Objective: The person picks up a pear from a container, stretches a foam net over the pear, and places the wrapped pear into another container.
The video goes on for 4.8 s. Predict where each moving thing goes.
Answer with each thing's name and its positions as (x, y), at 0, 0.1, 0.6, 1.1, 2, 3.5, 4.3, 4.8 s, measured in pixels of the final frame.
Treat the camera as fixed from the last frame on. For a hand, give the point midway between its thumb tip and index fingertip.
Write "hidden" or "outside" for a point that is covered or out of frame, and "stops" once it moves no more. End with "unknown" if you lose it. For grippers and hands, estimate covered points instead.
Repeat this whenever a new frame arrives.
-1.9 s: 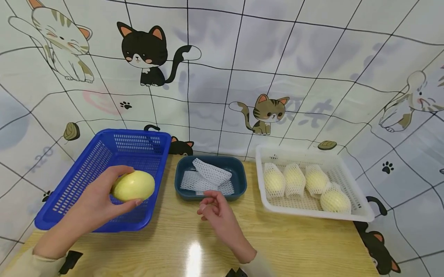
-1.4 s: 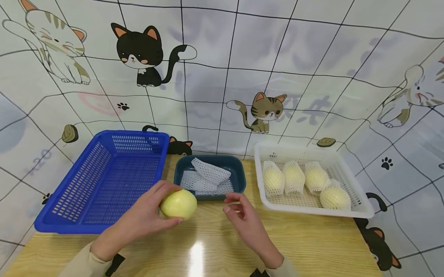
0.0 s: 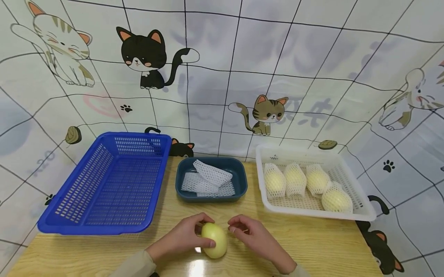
white foam net sleeve: (212, 173) (212, 173) (212, 173) (212, 173) (212, 173) (208, 174) (213, 170) (224, 167)
left hand: (217, 232) (218, 227) (213, 219) (211, 224) (207, 226) (197, 210) (196, 210) (197, 206)
right hand: (231, 227) (230, 228) (229, 232) (226, 230) (235, 215) (221, 177) (223, 172) (232, 170)

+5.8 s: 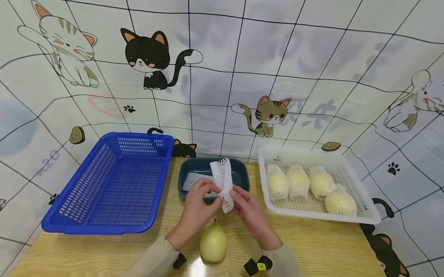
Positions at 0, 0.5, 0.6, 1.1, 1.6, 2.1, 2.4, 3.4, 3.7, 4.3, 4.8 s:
white foam net sleeve: (223, 184) (222, 192) (222, 193) (220, 195) (222, 211) (227, 208) (225, 206) (220, 209) (223, 204) (220, 206) (218, 209)
left hand: (223, 196) (217, 195) (218, 196) (221, 199) (216, 202) (218, 203) (212, 198) (211, 194) (210, 210) (209, 216) (209, 218)
right hand: (233, 187) (233, 197) (231, 198) (225, 203) (233, 204) (238, 199) (240, 200) (242, 204) (241, 210) (235, 217) (231, 219)

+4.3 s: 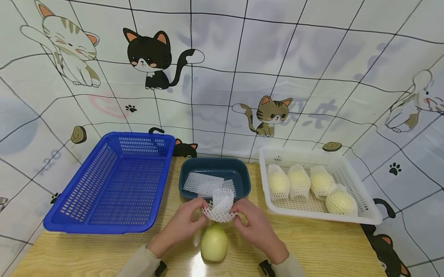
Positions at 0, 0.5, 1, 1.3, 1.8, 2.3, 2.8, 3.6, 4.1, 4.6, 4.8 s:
yellow pear: (214, 243) (214, 243) (214, 243) (214, 243) (214, 243) (214, 249) (214, 248) (215, 246) (216, 245) (216, 233) (217, 232)
white foam net sleeve: (221, 205) (219, 208) (217, 210) (216, 213) (218, 219) (220, 222) (222, 222) (221, 222) (220, 220) (219, 216) (219, 216)
left hand: (210, 216) (210, 218) (210, 221) (208, 225) (205, 238) (214, 246) (216, 244) (218, 243) (219, 243) (220, 233) (222, 232)
right hand: (237, 216) (232, 219) (230, 221) (231, 224) (230, 232) (230, 236) (230, 241) (221, 249) (221, 242) (227, 233) (229, 233)

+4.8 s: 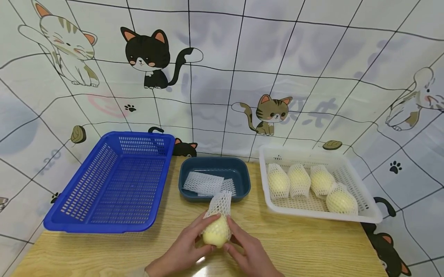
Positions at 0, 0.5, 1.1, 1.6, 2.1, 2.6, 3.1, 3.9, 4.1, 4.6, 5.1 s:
yellow pear: (216, 232) (218, 223) (216, 217) (221, 213) (222, 218) (222, 230) (223, 233) (222, 225) (222, 224) (222, 230) (223, 229)
white foam net sleeve: (219, 215) (219, 212) (217, 208) (221, 206) (222, 214) (222, 224) (223, 227) (222, 225) (222, 224) (222, 228) (223, 228)
left hand: (221, 231) (221, 227) (217, 222) (219, 218) (218, 223) (219, 229) (223, 230) (220, 225) (218, 224) (215, 227) (210, 215)
right hand: (229, 232) (233, 232) (233, 229) (236, 208) (233, 216) (228, 226) (227, 231) (234, 227) (234, 228) (229, 234) (241, 213)

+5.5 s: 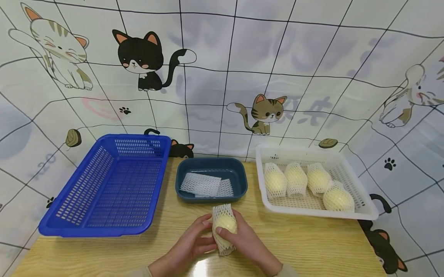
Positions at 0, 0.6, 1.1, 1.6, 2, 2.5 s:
yellow pear: (225, 226) (262, 211) (321, 177) (316, 186) (310, 190) (307, 195)
white foam net sleeve: (224, 228) (260, 211) (320, 175) (315, 185) (310, 190) (307, 194)
left hand: (213, 219) (204, 210) (199, 209) stops
right hand: (226, 217) (262, 203) (324, 172) (318, 182) (313, 189) (311, 193)

